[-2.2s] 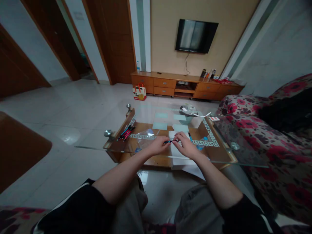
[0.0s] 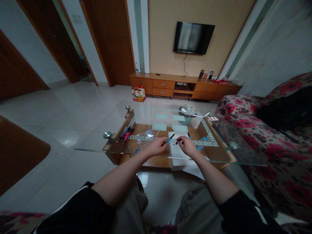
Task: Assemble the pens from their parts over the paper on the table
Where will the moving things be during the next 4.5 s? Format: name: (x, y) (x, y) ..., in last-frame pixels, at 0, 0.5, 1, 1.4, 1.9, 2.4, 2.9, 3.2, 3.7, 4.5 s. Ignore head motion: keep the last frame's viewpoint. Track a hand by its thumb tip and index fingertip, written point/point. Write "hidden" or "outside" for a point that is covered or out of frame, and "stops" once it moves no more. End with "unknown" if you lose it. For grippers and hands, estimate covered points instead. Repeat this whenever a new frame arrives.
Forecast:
right hand: (179, 142)/(177, 141) (181, 135)/(180, 133) (182, 134)/(180, 132) (180, 135)/(179, 133) (179, 136)/(177, 134) (177, 138)/(176, 135) (176, 139)/(174, 136) (174, 141)/(174, 139) (172, 144)/(171, 143) (173, 142)/(171, 140)

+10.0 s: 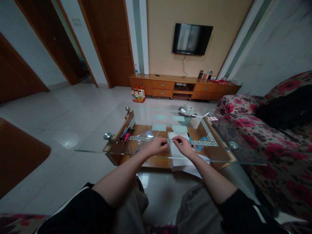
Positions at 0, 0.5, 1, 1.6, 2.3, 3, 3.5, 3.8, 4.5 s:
right hand: (174, 141)/(173, 141) (172, 142)/(171, 141) (171, 144)/(170, 142) (170, 144)/(169, 143) (170, 144)/(171, 149) (171, 143)/(171, 148) (170, 143)/(171, 146) (172, 141)/(172, 143) (173, 139)/(174, 146)

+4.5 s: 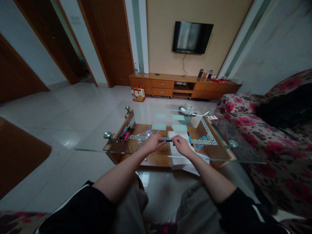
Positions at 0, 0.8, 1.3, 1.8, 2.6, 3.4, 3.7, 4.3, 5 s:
blue and black pen: (166, 140) (163, 138) (164, 138) (171, 137) (191, 138) stops
red and black pen: hidden hidden hidden hidden (129, 132) (129, 132) (131, 130) (146, 133) (167, 141)
left hand: (165, 143)/(165, 142) (161, 139)/(162, 138) (161, 140)/(161, 142) (168, 144)/(169, 144) (166, 146)/(169, 144) (132, 134)/(131, 131) (130, 135)/(130, 133) (143, 136)/(147, 132) (167, 143)/(168, 143)
right hand: (173, 138)/(174, 145) (174, 137)/(173, 139) (173, 138)/(173, 139) (170, 140)/(170, 142) (194, 138)/(193, 139) (195, 135)/(195, 136) (195, 136)/(195, 136) (185, 136)/(184, 136) (173, 138)/(174, 146)

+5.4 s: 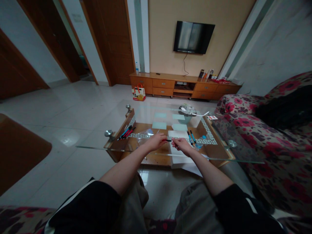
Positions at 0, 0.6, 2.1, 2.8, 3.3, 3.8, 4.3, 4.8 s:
right hand: (172, 138)/(172, 145) (171, 139)/(172, 145) (170, 142)/(171, 144) (173, 138)/(173, 145) (173, 140)/(173, 143) (172, 140)/(172, 142) (173, 139)/(173, 140) (180, 138)/(180, 138)

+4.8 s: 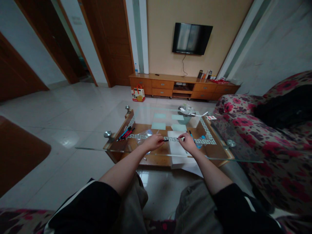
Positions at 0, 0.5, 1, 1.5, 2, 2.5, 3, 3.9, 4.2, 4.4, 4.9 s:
right hand: (179, 139)/(179, 139) (179, 142)/(178, 141) (179, 142)/(177, 141) (173, 140)/(171, 139) (169, 143)/(169, 144) stops

